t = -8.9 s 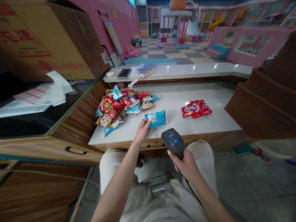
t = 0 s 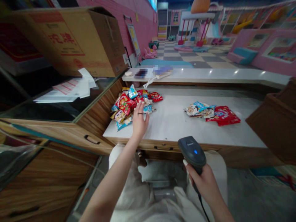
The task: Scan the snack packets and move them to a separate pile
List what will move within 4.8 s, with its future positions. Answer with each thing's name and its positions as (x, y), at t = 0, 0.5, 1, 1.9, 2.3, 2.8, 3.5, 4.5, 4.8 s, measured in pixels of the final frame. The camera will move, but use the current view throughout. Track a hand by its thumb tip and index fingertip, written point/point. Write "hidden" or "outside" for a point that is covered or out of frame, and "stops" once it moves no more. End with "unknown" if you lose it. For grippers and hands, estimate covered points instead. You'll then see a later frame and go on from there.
gray handheld barcode scanner: (193, 153) (187, 154) (181, 150) (171, 144) (171, 144) (171, 145) (170, 145) (175, 147) (188, 149)
red snack packet: (125, 103) (126, 100) (151, 119) (159, 124) (159, 125) (159, 124) (159, 124) (159, 124) (169, 112)
left hand: (150, 114)/(147, 104) (132, 105)/(125, 96) (148, 114)/(148, 115) (156, 120)/(155, 121) (155, 120)/(156, 121) (156, 120)/(155, 122) (156, 119)/(155, 123) (155, 118)/(156, 122) (168, 109)/(168, 112)

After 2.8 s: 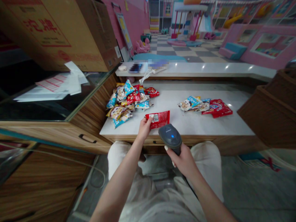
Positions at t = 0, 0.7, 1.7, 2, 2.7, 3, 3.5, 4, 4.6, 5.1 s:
gray handheld barcode scanner: (171, 138) (170, 138) (175, 140) (187, 141) (186, 141) (185, 141) (181, 143) (179, 142) (173, 138) (170, 137)
red snack packet: (158, 119) (158, 119) (158, 118) (167, 107) (187, 101) stops
yellow snack packet: (117, 112) (117, 112) (117, 112) (117, 112) (117, 112) (117, 112) (117, 112) (149, 114) (158, 117) (158, 118)
left hand: (154, 115)/(153, 117) (154, 114)/(153, 118) (153, 113)/(154, 117) (166, 104)/(165, 107) (186, 111)/(182, 100) (133, 114)/(128, 104) (120, 113)/(118, 107) (138, 110)/(142, 112) (152, 112)/(152, 114) (152, 113)/(154, 118)
right hand: (167, 148)/(168, 151) (166, 148)/(167, 150) (170, 149)/(171, 150) (180, 150)/(182, 154) unknown

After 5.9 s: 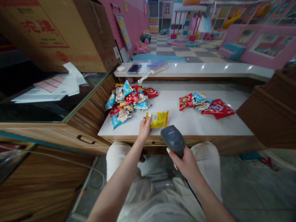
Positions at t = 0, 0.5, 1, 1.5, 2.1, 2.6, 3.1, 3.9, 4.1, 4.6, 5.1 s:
gray handheld barcode scanner: (173, 139) (196, 143) (192, 143) (178, 145) (176, 145) (176, 141) (175, 138) (174, 138) (179, 139) (199, 141) (193, 142)
yellow snack packet: (158, 120) (190, 120) (195, 117) stops
blue snack packet: (121, 118) (121, 118) (121, 118) (123, 117) (141, 119) (154, 119) (155, 120) (155, 120) (156, 117) (199, 107) (196, 108)
left hand: (152, 113)/(153, 118) (189, 125)/(192, 118) (180, 124)/(182, 115) (127, 121)/(121, 111) (136, 114)/(140, 115) (156, 115)/(154, 115) (157, 118)/(155, 117) (157, 118)/(155, 117) (158, 115)/(156, 115) (194, 111)/(200, 104) (174, 107)/(175, 96)
right hand: (169, 150)/(170, 153) (187, 151)/(191, 159) (183, 152)/(187, 160) (170, 154)/(173, 160) (168, 155)/(171, 161) (170, 150)/(171, 151) (168, 148)/(173, 151) (168, 147)/(172, 151) (172, 149)/(176, 153) (191, 148)/(193, 155) (185, 150)/(188, 158)

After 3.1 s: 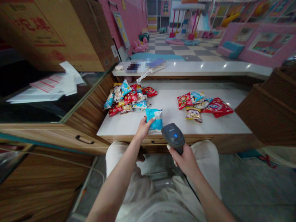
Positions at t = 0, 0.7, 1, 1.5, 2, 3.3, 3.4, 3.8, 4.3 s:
gray handheld barcode scanner: (174, 137) (173, 137) (178, 138) (198, 140) (192, 141) (181, 142) (179, 142) (170, 139) (167, 139)
blue snack packet: (154, 119) (154, 119) (156, 116) (201, 104) (198, 105) stops
blue snack packet: (123, 90) (123, 90) (123, 90) (123, 90) (123, 90) (153, 115) (157, 118) (154, 116) (155, 116)
left hand: (156, 117)/(154, 116) (156, 117)/(155, 116) (157, 115)/(155, 114) (193, 109)/(199, 103) (173, 106)/(174, 95) (147, 108)/(150, 111) (157, 113)/(156, 114) (152, 113)/(152, 114) (152, 113)/(154, 114)
right hand: (168, 147)/(172, 150) (167, 146)/(171, 150) (171, 148)/(176, 152) (190, 147)/(192, 153) (184, 149)/(187, 157) (173, 150)/(176, 157) (172, 150)/(174, 153) (166, 149)/(167, 150) (163, 149)/(164, 150)

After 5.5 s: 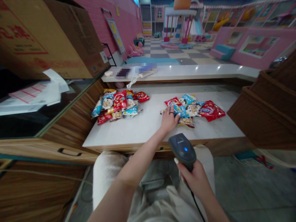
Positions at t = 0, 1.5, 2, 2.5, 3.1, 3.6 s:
gray handheld barcode scanner: hidden (172, 153) (166, 151) (159, 148) (159, 148) (175, 150)
red snack packet: (120, 101) (123, 108) (148, 124) (149, 125) (149, 125) (157, 113)
left hand: (179, 114)/(174, 105) (107, 104)/(113, 102) (139, 118)/(144, 117) (139, 120)/(145, 119) (140, 120)/(146, 119) (150, 108)/(154, 107)

